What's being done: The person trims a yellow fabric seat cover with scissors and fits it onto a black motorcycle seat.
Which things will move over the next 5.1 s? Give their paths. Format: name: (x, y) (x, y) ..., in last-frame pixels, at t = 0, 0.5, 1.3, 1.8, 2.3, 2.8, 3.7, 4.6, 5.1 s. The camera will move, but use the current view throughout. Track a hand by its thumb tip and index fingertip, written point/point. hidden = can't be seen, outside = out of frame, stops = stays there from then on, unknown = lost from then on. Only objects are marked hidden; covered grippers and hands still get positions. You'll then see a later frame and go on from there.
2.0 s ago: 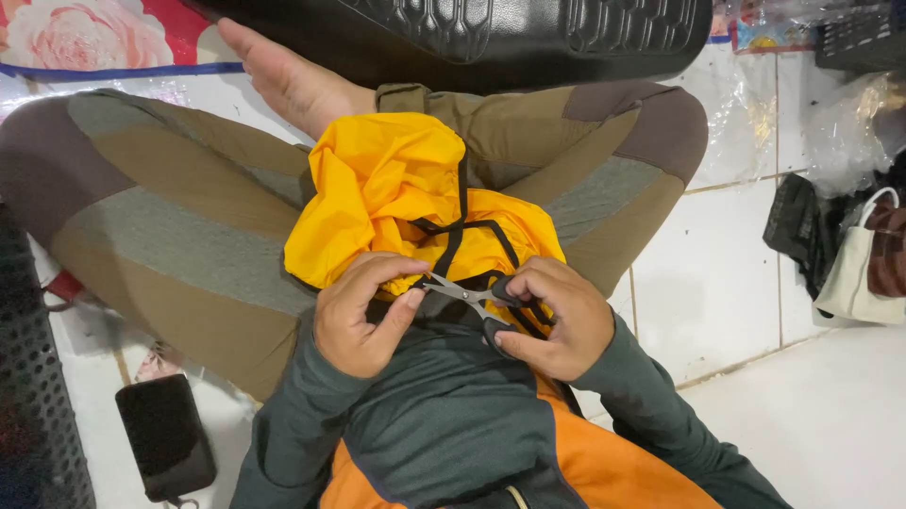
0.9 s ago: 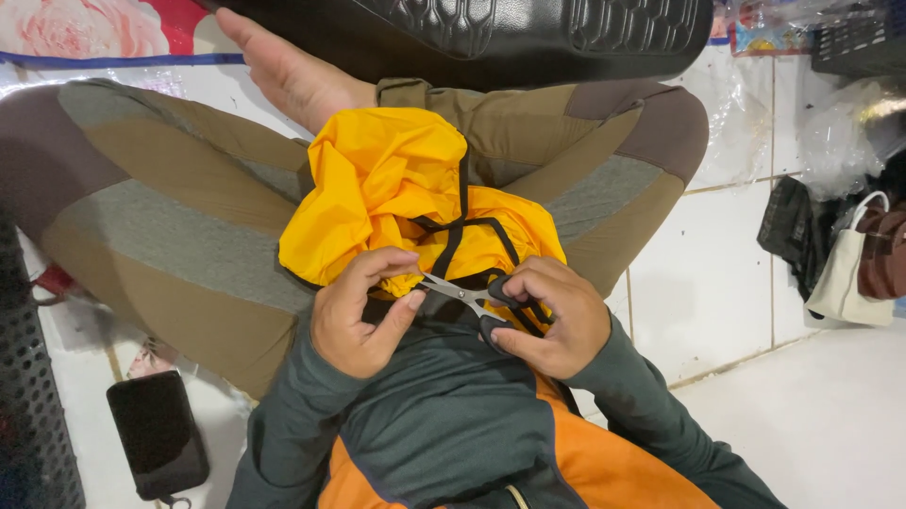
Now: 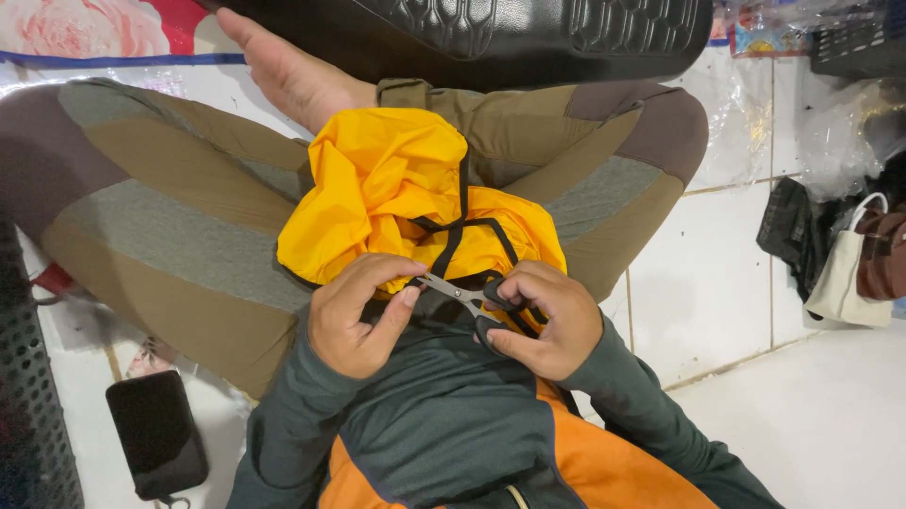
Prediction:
black-handled scissors: (470, 298) (469, 297) (514, 289) (465, 300) (467, 298) (469, 298) (483, 283) (529, 265) (491, 279)
left hand: (409, 286)/(419, 264) (408, 286)/(417, 261) (406, 286)/(398, 253) (415, 291)/(400, 257) (416, 291)/(403, 260) (414, 290)/(402, 260) (406, 282)/(395, 253) (423, 298)/(405, 266) (430, 305)/(425, 279)
right hand: (483, 330)/(504, 310) (482, 323)/(505, 310) (483, 322)/(517, 289) (475, 329)/(498, 302) (480, 325)/(503, 304) (481, 323)/(507, 309) (487, 299)/(510, 287) (469, 288)/(524, 236) (451, 296)/(495, 251)

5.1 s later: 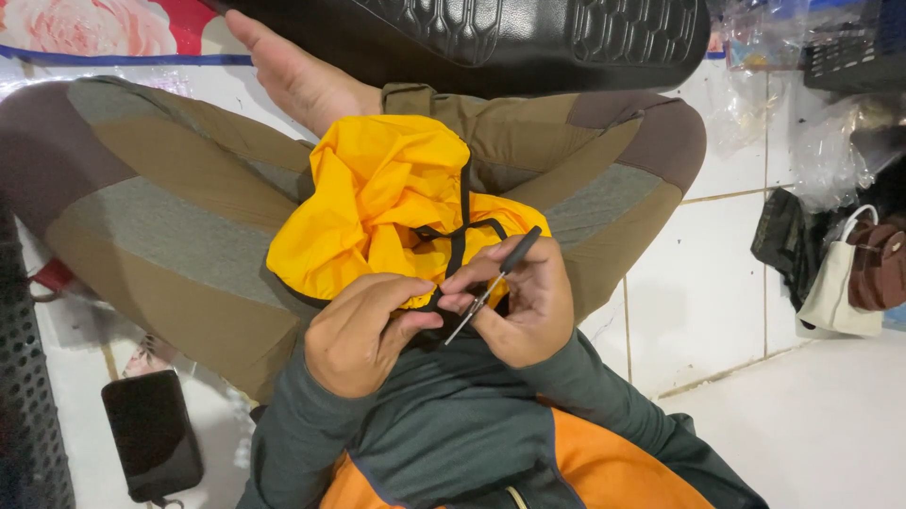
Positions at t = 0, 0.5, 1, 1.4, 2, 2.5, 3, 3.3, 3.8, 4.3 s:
black-handled scissors: (494, 284) (491, 270) (485, 293) (483, 292) (473, 293) (507, 281) (484, 295) (480, 294) (469, 297) (463, 297)
left hand: (434, 309)/(429, 283) (425, 298)/(414, 274) (432, 298)/(419, 278) (432, 296)/(425, 280) (423, 297)/(413, 280) (430, 294)/(419, 277) (429, 297)/(419, 280) (426, 293)/(420, 282) (425, 272)/(423, 276) (421, 275)/(415, 278)
right hand: (454, 300)/(498, 256) (464, 298)/(514, 260) (484, 319)/(517, 286) (482, 320)/(513, 289) (461, 332)/(497, 301) (474, 316)/(519, 291) (483, 328)/(515, 300) (479, 328)/(513, 298) (458, 343)/(489, 312) (444, 343)/(479, 312)

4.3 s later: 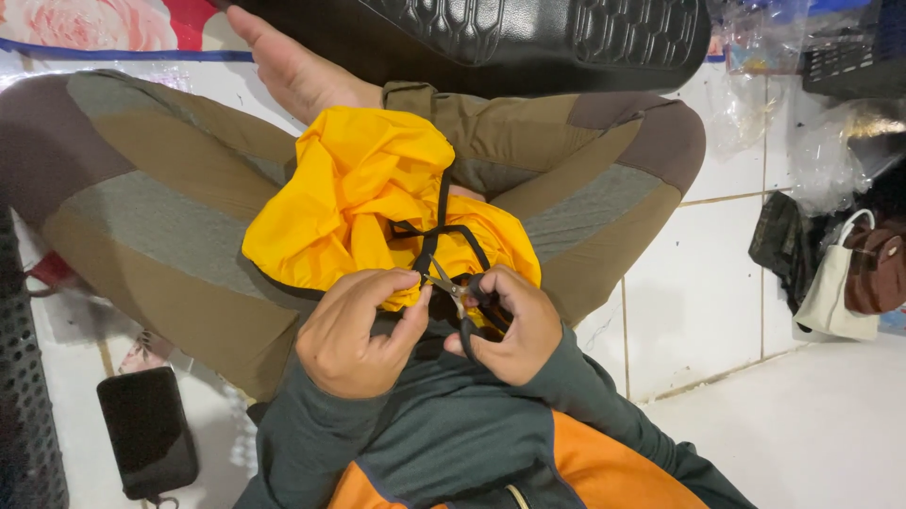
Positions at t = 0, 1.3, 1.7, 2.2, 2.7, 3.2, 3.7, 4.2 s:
black-handled scissors: (463, 296) (508, 278) (518, 271) (516, 276) (487, 303) stops
left hand: (422, 273)/(415, 276) (454, 295)/(451, 289) (449, 301)/(447, 281) (433, 293)/(421, 275) (431, 290)/(425, 276) stops
right hand: (443, 342)/(478, 311) (457, 289)/(503, 255) (476, 273)/(513, 256) (485, 313)/(527, 273) (477, 338)/(514, 311) (482, 329)/(519, 309) (492, 319)/(522, 303) (491, 318)/(524, 305)

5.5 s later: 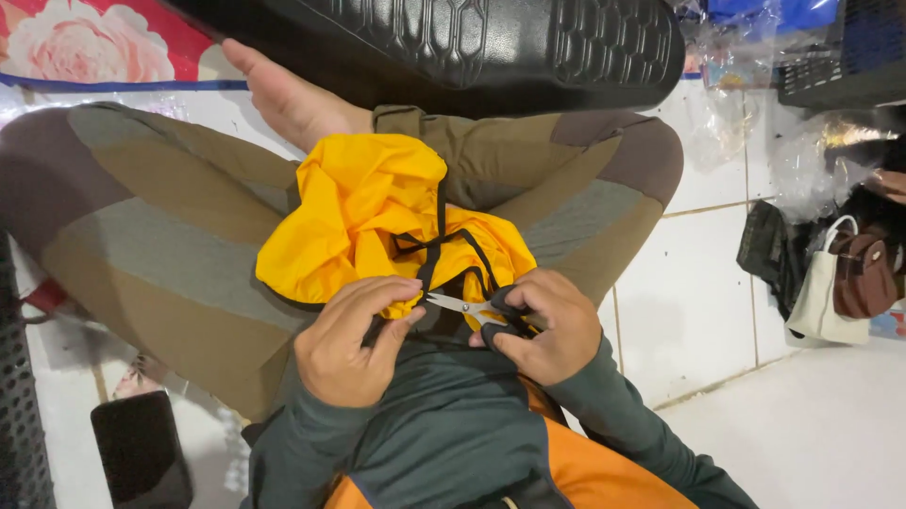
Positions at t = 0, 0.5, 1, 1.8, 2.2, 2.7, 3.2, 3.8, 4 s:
black-handled scissors: (476, 310) (476, 312) (490, 295) (473, 312) stops
right hand: (492, 337)/(515, 318) (482, 339)/(518, 323) (485, 331)/(521, 299) (469, 346)/(507, 309) (469, 342)/(511, 305) stops

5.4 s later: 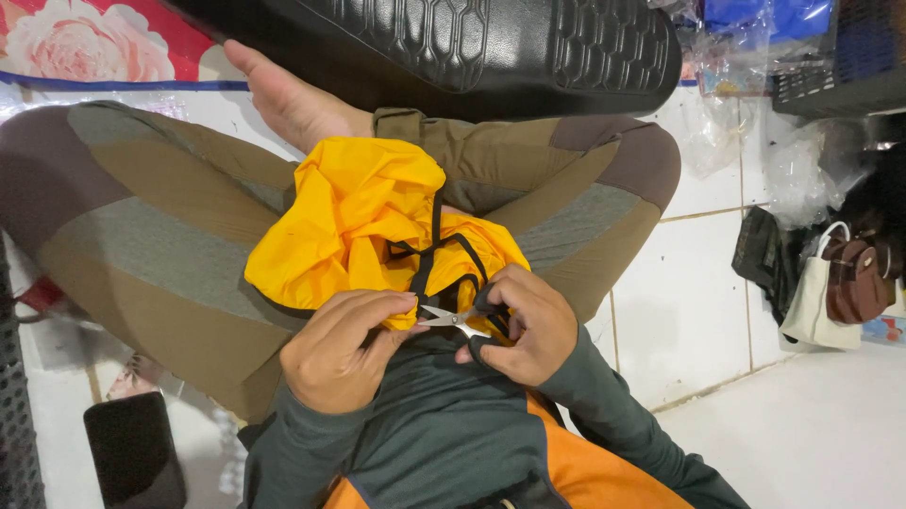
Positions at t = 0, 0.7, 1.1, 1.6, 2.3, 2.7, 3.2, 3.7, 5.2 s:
black-handled scissors: (464, 320) (466, 328) (467, 321) (489, 324) (473, 314) (473, 313) (487, 308) (516, 302) (484, 306)
left hand: (412, 331)/(403, 300) (418, 329)/(405, 304) (415, 325)/(399, 301) (415, 325)/(399, 300) (416, 330)/(404, 303) (417, 331)/(402, 302) (413, 330)/(404, 302) (417, 328)/(416, 303) (439, 315)/(440, 295)
right hand: (458, 357)/(495, 317) (464, 375)/(492, 323) (479, 342)/(503, 336) (467, 378)/(502, 321) (468, 344)/(506, 309) (481, 337)/(507, 314) (484, 332)/(513, 324) (473, 335)/(512, 288) (467, 305)/(491, 288)

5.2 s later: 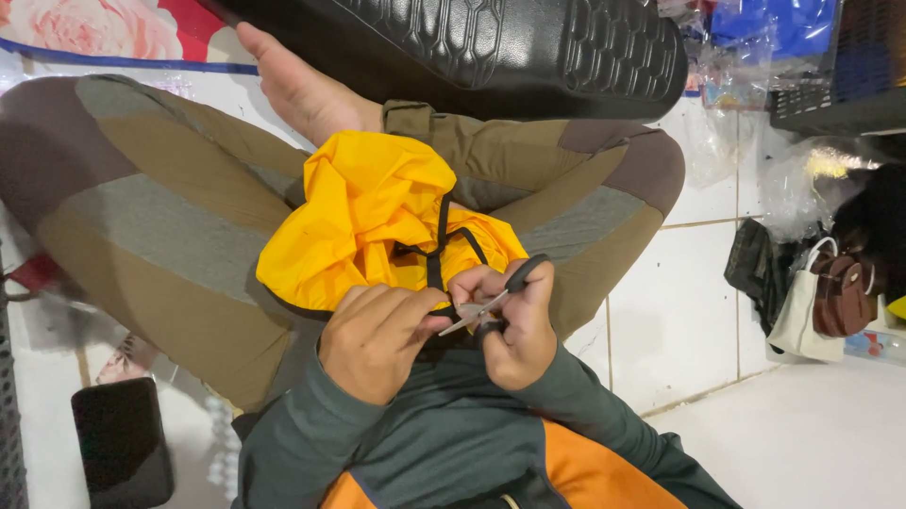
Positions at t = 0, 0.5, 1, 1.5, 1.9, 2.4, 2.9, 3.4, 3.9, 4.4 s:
black-handled scissors: (491, 304) (534, 285) (484, 325) (478, 326) (479, 323) (483, 335) (527, 310) (504, 319) (524, 286) (493, 320)
left hand: (446, 311)/(449, 291) (430, 304)/(429, 279) (427, 306)/(427, 288) (419, 326)/(425, 298) (422, 329)/(425, 299) (424, 336)/(429, 310) (426, 331)/(420, 300) (434, 335)/(441, 309) (432, 334)/(433, 305) (422, 323)/(414, 301)
right hand: (473, 302)/(499, 286) (493, 305)/(532, 259) (461, 365)/(509, 322) (464, 368)/(511, 321) (471, 359)/(516, 315) (477, 382)/(519, 325) (485, 360)/(526, 289) (459, 329)/(501, 295) (487, 293)/(522, 257) (477, 360)/(522, 315)

